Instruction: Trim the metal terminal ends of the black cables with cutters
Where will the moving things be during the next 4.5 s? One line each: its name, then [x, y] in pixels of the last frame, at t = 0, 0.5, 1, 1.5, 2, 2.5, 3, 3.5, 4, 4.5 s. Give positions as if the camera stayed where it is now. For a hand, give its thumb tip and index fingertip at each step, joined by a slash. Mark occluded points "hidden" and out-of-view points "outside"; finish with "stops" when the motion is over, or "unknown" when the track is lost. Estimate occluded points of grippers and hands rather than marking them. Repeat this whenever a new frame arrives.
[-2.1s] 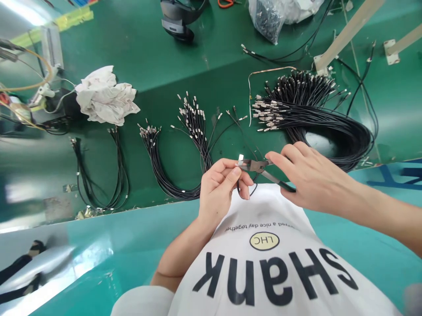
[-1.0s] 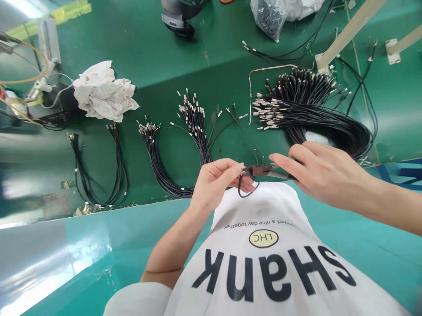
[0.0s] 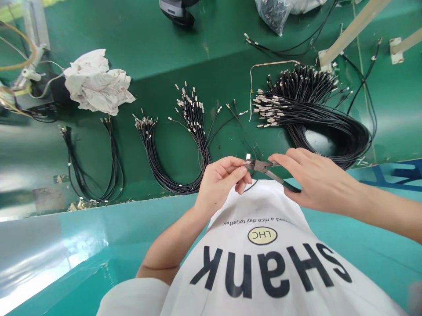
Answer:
green-handled cutters: [272, 171] [271, 173] [270, 174] [274, 180] [286, 158] [278, 174] [276, 176] [278, 174] [277, 177] [277, 183]
single black cable with metal terminals: [256, 178] [259, 177] [260, 178] [262, 165] [256, 165] [260, 161] [260, 163] [259, 161] [260, 164] [261, 165]
left hand: [248, 169]/[248, 169] [248, 166]/[246, 168] [247, 165]/[245, 170] [245, 170]/[246, 175] [242, 171]/[245, 169] [248, 171]/[251, 174] [247, 171]/[250, 173] [247, 171]/[252, 172] [251, 173]/[253, 176] [252, 175]/[254, 180]
right hand: [286, 182]/[273, 162] [284, 187]/[269, 173] [282, 193]/[267, 171] [289, 195]/[273, 184] [298, 176]/[289, 155] [296, 178]/[283, 159] [293, 180]/[281, 166] [294, 180]/[282, 159] [296, 186]/[286, 169] [298, 193]/[290, 184]

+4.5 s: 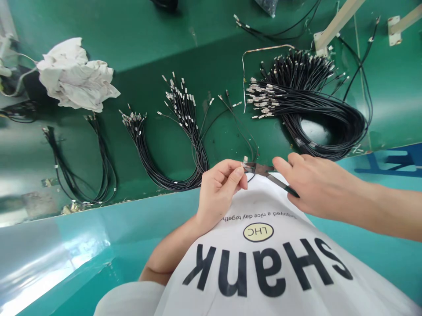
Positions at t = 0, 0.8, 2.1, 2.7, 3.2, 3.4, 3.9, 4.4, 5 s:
green-handled cutters: [272, 175] [271, 173] [278, 183] [278, 180] [278, 182] [278, 183] [278, 185] [280, 192] [279, 180]
left hand: [244, 168]/[246, 173] [244, 166]/[246, 170] [246, 185]/[250, 189] [248, 187]/[254, 193] [250, 187]/[255, 190] [250, 188]/[254, 190] [250, 189]/[251, 189] [250, 192]/[254, 191] [248, 188]/[250, 188]
right hand: [293, 184]/[285, 176] [300, 173]/[289, 177] [301, 188]/[285, 178] [304, 173]/[283, 164] unknown

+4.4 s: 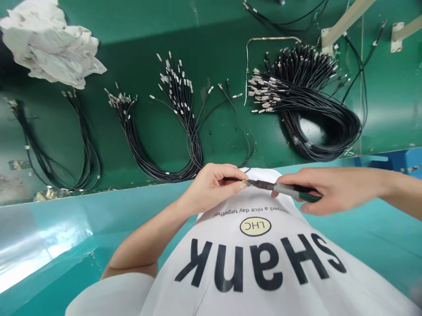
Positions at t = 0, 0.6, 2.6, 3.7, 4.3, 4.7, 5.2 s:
green-handled cutters: [278, 188] [278, 176] [277, 181] [278, 198] [277, 197] [315, 142] [285, 159]
single black cable with metal terminals: [249, 149] [251, 149] [250, 148] [256, 150] [256, 151] [253, 148] [263, 144]
left hand: [249, 186]/[254, 185] [247, 181]/[249, 182] [246, 180]/[251, 181] [248, 203]/[248, 204] [251, 214]/[247, 213] [245, 200]/[246, 198] [242, 153]/[250, 154]
right hand: [306, 208]/[281, 204] [294, 191]/[276, 171] [300, 187]/[285, 177] [302, 218]/[270, 202] [303, 203]/[271, 194] [296, 178]/[290, 164] [292, 178]/[283, 151]

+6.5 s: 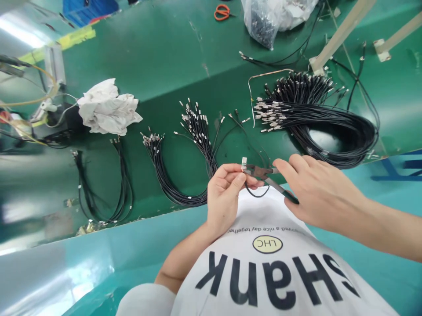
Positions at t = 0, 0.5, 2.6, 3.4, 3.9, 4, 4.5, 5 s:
green-handled cutters: [269, 178] [267, 172] hidden [262, 172] [264, 173] [264, 173] [267, 182] [277, 178]
single black cable with metal terminals: [268, 186] [271, 178] [229, 175] [257, 184] [264, 189] [265, 190] [263, 171] [255, 169]
left hand: [244, 174]/[243, 171] [246, 169]/[243, 168] [230, 170]/[228, 171] [230, 167]/[229, 164] [234, 169]/[233, 167] [235, 169]/[234, 168] [235, 170]/[237, 169] [247, 181]/[247, 180]
right hand: [290, 189]/[278, 170] [297, 184]/[280, 173] unknown

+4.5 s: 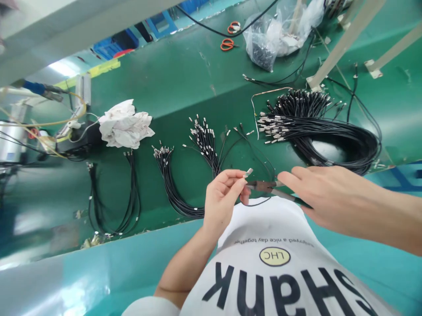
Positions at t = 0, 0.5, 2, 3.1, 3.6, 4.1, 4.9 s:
green-handled cutters: [275, 190] [285, 186] hidden [291, 213] [290, 219] [290, 187] [282, 192]
single black cable with metal terminals: [272, 179] [264, 178] [261, 175] [262, 181] [259, 181] [260, 180] [267, 207]
left hand: [245, 178]/[246, 177] [256, 189]/[256, 188] [257, 204]/[258, 210] [258, 207]/[258, 212] [256, 210]/[255, 213] [252, 196]/[251, 198] [256, 194]/[250, 197]
right hand: [306, 192]/[291, 188] [311, 188]/[297, 179] unknown

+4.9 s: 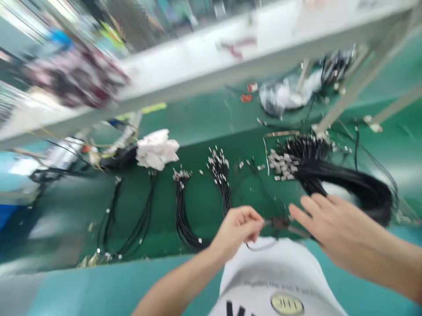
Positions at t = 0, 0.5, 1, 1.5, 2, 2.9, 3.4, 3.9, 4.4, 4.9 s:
green-handled cutters: [290, 226] [289, 224] [288, 222] [290, 225] [291, 223] [292, 227] [291, 226] [294, 227] [295, 233] [295, 231]
single black cable with metal terminals: [276, 237] [276, 235] [277, 233] [278, 230] [282, 229] [282, 214] [282, 216] stops

